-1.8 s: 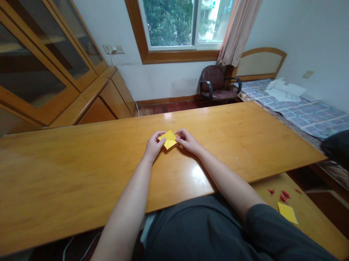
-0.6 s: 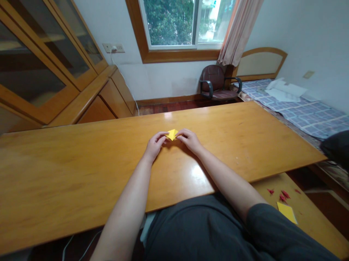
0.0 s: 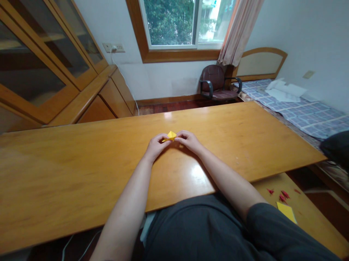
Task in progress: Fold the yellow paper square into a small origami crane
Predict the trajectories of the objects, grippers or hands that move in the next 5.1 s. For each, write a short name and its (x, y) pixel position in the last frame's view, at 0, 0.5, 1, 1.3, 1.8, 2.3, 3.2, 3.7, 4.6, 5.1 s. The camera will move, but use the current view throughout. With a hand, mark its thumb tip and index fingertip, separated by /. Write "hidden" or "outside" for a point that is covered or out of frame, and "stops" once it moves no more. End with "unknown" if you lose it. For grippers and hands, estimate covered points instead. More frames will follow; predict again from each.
folded yellow origami paper: (171, 136) (170, 139) (171, 143) (173, 143) (175, 142) (175, 142) (175, 143) (174, 143) (174, 138) (173, 144)

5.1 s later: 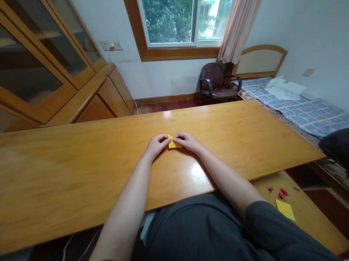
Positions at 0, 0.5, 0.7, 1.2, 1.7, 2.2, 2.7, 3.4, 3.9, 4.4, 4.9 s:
folded yellow origami paper: (172, 143) (172, 145) (170, 144) (167, 139) (169, 141) (169, 143) (169, 139) (169, 140) (171, 140) (173, 134) (172, 136)
left hand: (172, 140)/(170, 141) (171, 139)/(170, 141) (168, 136)/(168, 140) (162, 133)/(163, 137) (169, 138)/(167, 138) (171, 140)/(170, 141) (166, 137)/(165, 138) (169, 137)/(167, 138) (168, 137)/(166, 139) (160, 133)/(159, 135) (168, 139)/(167, 129)
right hand: (173, 140)/(174, 142) (173, 142)/(173, 143) (173, 142)/(173, 144) (175, 138)/(176, 140) (175, 139)/(175, 141) (173, 140)/(173, 141) (176, 136)/(177, 138) (174, 138)/(173, 138) (176, 136)/(177, 138) (181, 131)/(182, 134) (179, 133)/(181, 135)

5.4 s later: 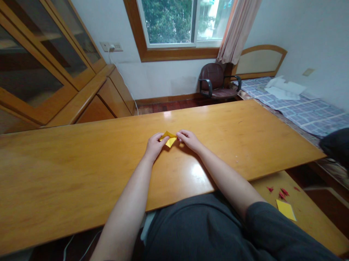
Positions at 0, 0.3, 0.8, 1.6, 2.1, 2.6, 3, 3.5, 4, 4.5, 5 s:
left hand: (168, 138)/(169, 138) (168, 137)/(168, 138) (170, 139)/(170, 141) (167, 136)/(167, 139) (167, 136)/(166, 129) (172, 142)/(171, 138) (171, 140)/(169, 139) (169, 139)/(167, 139) (170, 140)/(167, 138) (170, 140)/(168, 135) (171, 140)/(170, 136)
right hand: (176, 134)/(178, 139) (174, 139)/(175, 140) (175, 138)/(176, 140) (177, 142)/(169, 141) (175, 140)/(172, 139) (176, 137)/(174, 136) (175, 137)/(176, 139) (173, 139)/(175, 140) (175, 139)/(177, 136) (175, 139)/(174, 136) (176, 137)/(174, 136)

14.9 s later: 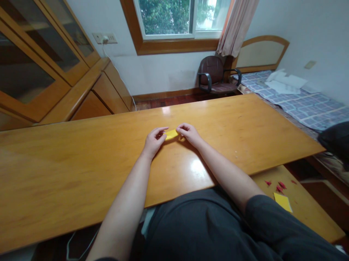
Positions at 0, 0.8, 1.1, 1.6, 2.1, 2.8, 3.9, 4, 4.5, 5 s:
right hand: (177, 130)/(178, 131) (176, 130)/(178, 131) (176, 130)/(178, 131) (176, 131)/(177, 132) (175, 131)/(176, 133) (172, 134)/(173, 136) stops

